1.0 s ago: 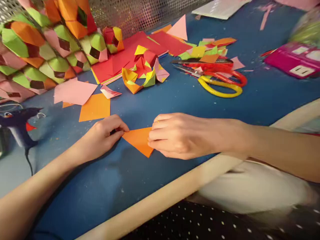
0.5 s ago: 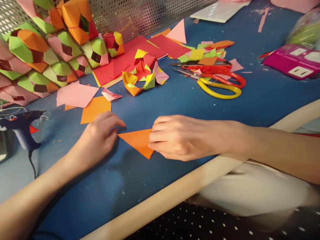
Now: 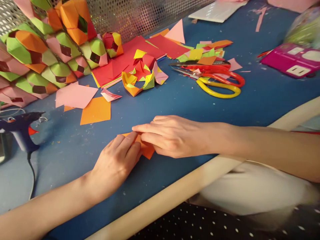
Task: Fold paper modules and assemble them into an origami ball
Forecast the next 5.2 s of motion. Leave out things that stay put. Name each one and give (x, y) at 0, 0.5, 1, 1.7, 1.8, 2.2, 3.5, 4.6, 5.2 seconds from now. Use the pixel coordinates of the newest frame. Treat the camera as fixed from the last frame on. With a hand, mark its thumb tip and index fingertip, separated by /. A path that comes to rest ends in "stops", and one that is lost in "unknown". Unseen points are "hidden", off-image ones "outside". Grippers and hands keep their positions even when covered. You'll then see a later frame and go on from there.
orange paper square with diagonal creases: (144, 145) (143, 141) (146, 139) (149, 138) (149, 137) (147, 143) (140, 144) stops
left hand: (139, 151)/(140, 147) (138, 151)/(131, 150) (135, 148)/(127, 148) (139, 148)/(143, 140) (139, 147)/(143, 138) (135, 139)/(138, 131) (136, 137)/(134, 125) (134, 137)/(133, 125) (133, 136)/(132, 125)
right hand: (149, 143)/(146, 142) (171, 139)/(155, 139) unknown

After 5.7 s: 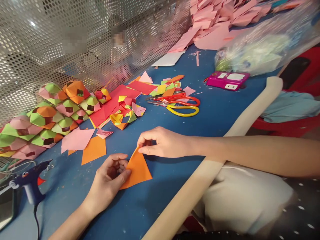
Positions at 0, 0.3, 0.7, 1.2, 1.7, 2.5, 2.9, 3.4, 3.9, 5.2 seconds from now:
orange paper square with diagonal creases: (137, 171) (139, 177) (143, 173) (147, 160) (139, 151) (141, 150) (139, 153) (139, 152) (140, 154) (140, 158)
scissors with red and yellow handles: (176, 105) (176, 105) (176, 105) (176, 105) (173, 105) (167, 137) (160, 140) (161, 138) (171, 108) (169, 136)
left hand: (131, 169)/(127, 159) (136, 167)/(136, 167) (144, 153)/(142, 158) (147, 142)/(143, 148) (145, 129)/(144, 136) (133, 123)/(132, 129) (129, 126)/(130, 133) (130, 125)/(131, 131) (135, 127)/(134, 129) (132, 128)/(133, 132)
right hand: (139, 152)/(140, 152) (140, 155)/(142, 158) (141, 150)/(145, 153) (148, 133)/(145, 140) (181, 107)/(176, 107) (168, 145)/(159, 127) (162, 147)/(154, 129) (164, 142)/(156, 129) (173, 109)/(175, 104) (169, 141)/(160, 123)

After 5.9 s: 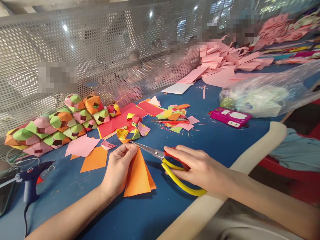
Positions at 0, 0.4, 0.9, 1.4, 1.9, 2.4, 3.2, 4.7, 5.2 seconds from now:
orange paper square with diagonal creases: (138, 176) (138, 176) (132, 173) (125, 165) (111, 175) (124, 180) (131, 163) (122, 158) (127, 160)
scissors with red and yellow handles: (170, 163) (170, 157) (179, 131) (185, 134) stops
left hand: (137, 146)/(137, 152) (138, 148)/(137, 151) (133, 146)/(130, 150) (124, 139)/(121, 141) (115, 147)/(111, 148) (123, 153)/(120, 155) (132, 177)/(127, 154) (116, 160)/(112, 150) (119, 159)/(116, 154)
right hand: (171, 168)/(164, 149) (170, 158)/(167, 141) (182, 132)/(183, 127) (144, 196)/(130, 176) (131, 225)/(115, 193) (138, 151)/(144, 155) (131, 151)/(133, 155) (134, 155)/(137, 157) (135, 158)/(132, 157)

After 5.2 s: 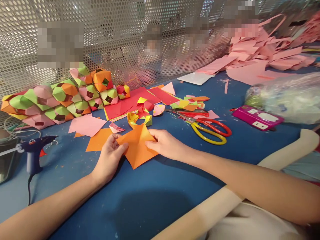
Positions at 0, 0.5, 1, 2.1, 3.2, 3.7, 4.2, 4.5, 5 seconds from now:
orange paper square with diagonal creases: (137, 145) (146, 155) (141, 166) (139, 168) (137, 169) (137, 168) (138, 168) (137, 167) (142, 171)
left hand: (130, 142)/(125, 137) (131, 150)/(133, 146) (128, 153)/(130, 156) (126, 155)/(129, 155) (127, 153)/(128, 156) (128, 153)/(128, 155) (128, 152)/(129, 153) (127, 151)/(132, 154) (138, 161)/(140, 161)
right hand: (146, 144)/(143, 142) (150, 146)/(157, 146) (151, 160)/(146, 167) (147, 176)/(144, 178) (147, 177)/(143, 178) (147, 177)/(143, 178) (148, 176)/(143, 179) (148, 176)/(143, 179) (152, 168)/(148, 169)

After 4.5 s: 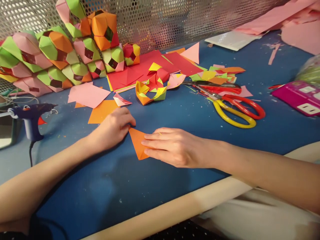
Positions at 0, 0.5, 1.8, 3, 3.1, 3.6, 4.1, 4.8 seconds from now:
orange paper square with diagonal creases: (141, 142) (146, 147) (152, 144) (155, 144) (154, 141) (157, 143) (160, 145) (152, 131)
left hand: (131, 125)/(136, 129) (143, 136)/(145, 137) (148, 145)/(147, 135) (145, 146)/(132, 139) (145, 142)/(135, 137) (141, 142)/(150, 139) (144, 145)/(151, 137) (146, 127)/(139, 137)
right hand: (153, 152)/(147, 154) (159, 144)/(153, 145) (179, 150)/(181, 160) unknown

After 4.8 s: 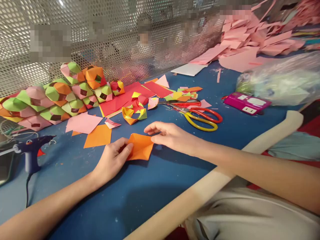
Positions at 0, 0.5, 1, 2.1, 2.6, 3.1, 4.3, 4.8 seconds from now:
orange paper square with diagonal creases: (139, 147) (140, 147) (137, 146) (136, 140) (133, 145) (133, 146) (139, 149) (141, 157)
left hand: (134, 144)/(130, 153) (132, 140)/(132, 137) (134, 143)/(133, 134) (127, 137)/(123, 131) (129, 140)/(129, 133) (128, 140)/(126, 136) (133, 148)/(135, 141) (131, 156)/(137, 152)
right hand: (149, 137)/(144, 133) (147, 141)/(141, 129) (143, 138)/(142, 129) (144, 137)/(148, 140) (141, 141)/(144, 140) (139, 139)/(139, 140) (144, 143)/(144, 142) (148, 150)/(138, 150)

